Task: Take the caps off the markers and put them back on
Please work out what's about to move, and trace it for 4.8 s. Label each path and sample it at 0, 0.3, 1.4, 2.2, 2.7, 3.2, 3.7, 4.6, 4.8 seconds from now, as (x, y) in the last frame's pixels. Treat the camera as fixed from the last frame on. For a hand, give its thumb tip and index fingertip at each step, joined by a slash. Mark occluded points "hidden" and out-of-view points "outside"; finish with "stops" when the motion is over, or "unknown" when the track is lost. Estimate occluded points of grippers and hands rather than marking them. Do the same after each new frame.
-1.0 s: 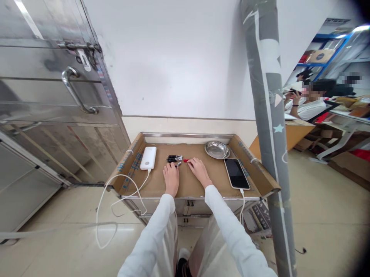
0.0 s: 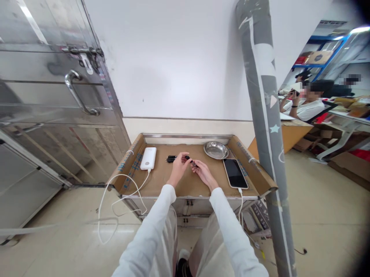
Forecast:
black marker: (171, 161) (171, 161) (171, 161) (171, 161) (173, 161) (186, 164) (186, 163) (186, 164) (187, 166)
left hand: (190, 159)/(188, 154) (181, 158)/(181, 155) (186, 166)/(189, 164) (186, 164)/(186, 165) (174, 163)/(173, 160) (189, 167)/(190, 164) (181, 162)/(183, 158) (186, 164)/(188, 164) (187, 167)/(189, 166)
right hand: (196, 162)/(192, 162) (195, 163)/(194, 161) (192, 167)/(190, 167) (198, 166)/(194, 166) (193, 168)/(188, 165) (194, 162)/(191, 161) (195, 163)/(193, 162) (190, 166)/(188, 167) (191, 168)/(188, 167)

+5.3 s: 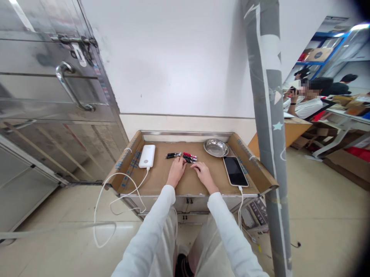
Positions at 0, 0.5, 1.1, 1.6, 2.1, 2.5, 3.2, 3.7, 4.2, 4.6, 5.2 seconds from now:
black marker: (173, 157) (173, 157) (173, 157) (187, 159) (182, 162) (186, 164) (190, 163) stops
black marker: (174, 154) (174, 154) (174, 154) (174, 154) (174, 154) (174, 154) (174, 154) (175, 154) (174, 156) (193, 163) (189, 164)
left hand: (186, 163)/(186, 163) (184, 162)/(184, 162) (173, 160)/(171, 159) (188, 160)/(188, 156) (178, 158)/(179, 156) (185, 165)/(188, 164) (187, 167)/(189, 166) (178, 160)/(178, 155) (171, 160)/(173, 159) (194, 165)/(193, 160) (183, 165)/(183, 164)
right hand: (194, 167)/(190, 168) (199, 167)/(193, 165) (199, 163)/(195, 162) (192, 160)/(190, 160) (193, 164)/(192, 161) (191, 167)/(187, 165) (192, 167)/(190, 167) (198, 167)/(193, 166) (198, 162)/(196, 160) (200, 161)/(197, 162) (200, 161)/(200, 159)

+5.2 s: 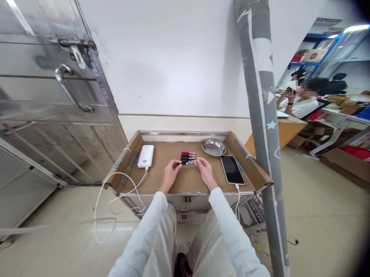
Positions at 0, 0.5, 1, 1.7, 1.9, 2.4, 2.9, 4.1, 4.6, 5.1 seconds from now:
left hand: (181, 165)/(181, 163) (184, 165)/(186, 164) (185, 169)/(187, 168) (184, 166)/(184, 165) (181, 164)/(183, 163) (175, 162)/(178, 159) (172, 160)/(174, 159) (185, 159)/(185, 159) (186, 162)/(188, 159) (190, 167)/(190, 166)
right hand: (197, 160)/(197, 159) (187, 167)/(185, 168) (192, 170)/(190, 170) (193, 165)/(191, 163) (197, 163)/(196, 157) (197, 163)/(195, 160) (196, 165)/(192, 164) (193, 162)/(191, 161) (190, 163)/(188, 162) (197, 160)/(196, 159)

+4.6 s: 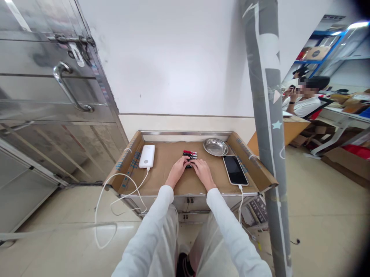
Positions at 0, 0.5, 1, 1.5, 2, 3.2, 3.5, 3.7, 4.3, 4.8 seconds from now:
black marker: (190, 161) (190, 161) (190, 161) (190, 161) (190, 161) (189, 163) (185, 160) (177, 159) (172, 159) (171, 158)
black marker: (190, 163) (191, 167) (190, 161) (174, 157) stops
left hand: (189, 162)/(190, 159) (192, 167)/(193, 166) (190, 163)/(191, 161) (175, 158)/(178, 157) (186, 165)/(188, 164) (190, 165)/(189, 163) (187, 162)/(188, 160) (180, 160)/(180, 157) (176, 161)/(176, 157) (181, 161)/(184, 157)
right hand: (192, 164)/(190, 162) (199, 160)/(198, 159) (197, 163)/(194, 158) (197, 166)/(191, 161) (196, 165)/(194, 164) (199, 162)/(197, 162) (192, 167)/(190, 156) (192, 167)/(191, 154) (193, 165)/(190, 156) (197, 164)/(192, 159)

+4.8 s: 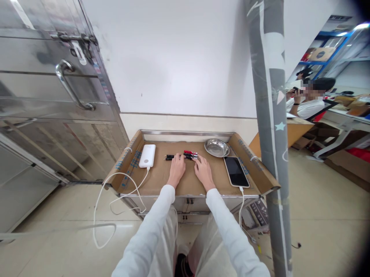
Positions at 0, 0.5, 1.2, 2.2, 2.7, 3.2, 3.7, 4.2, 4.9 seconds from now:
black marker: (190, 155) (190, 155) (190, 155) (190, 155) (190, 155) (190, 155) (190, 156) (191, 158) (194, 164)
black marker: (190, 158) (190, 158) (191, 160) (191, 162) (175, 160) (171, 161) stops
left hand: (182, 161)/(184, 157) (187, 161)/(187, 159) (190, 164)/(192, 163) (192, 163)/(192, 162) (177, 161)/(177, 159) (179, 163)/(180, 158) (187, 159)/(187, 159) (189, 161)/(189, 160) (195, 166)/(195, 163)

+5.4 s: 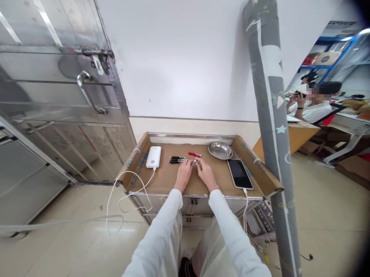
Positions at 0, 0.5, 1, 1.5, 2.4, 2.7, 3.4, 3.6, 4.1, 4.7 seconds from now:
red marker: (195, 155) (195, 155) (195, 155) (195, 154) (195, 154) (195, 154) (197, 155) (199, 157) (192, 161) (175, 166)
black marker: (193, 162) (177, 164) stops
left hand: (192, 164)/(193, 162) (179, 167)/(180, 163) (189, 163)/(189, 159) (193, 159)/(194, 158) (195, 158)/(197, 157) (195, 158)/(197, 157) (194, 159)/(197, 153) (198, 160)/(200, 155) (192, 164)/(192, 161) (180, 167)/(182, 164)

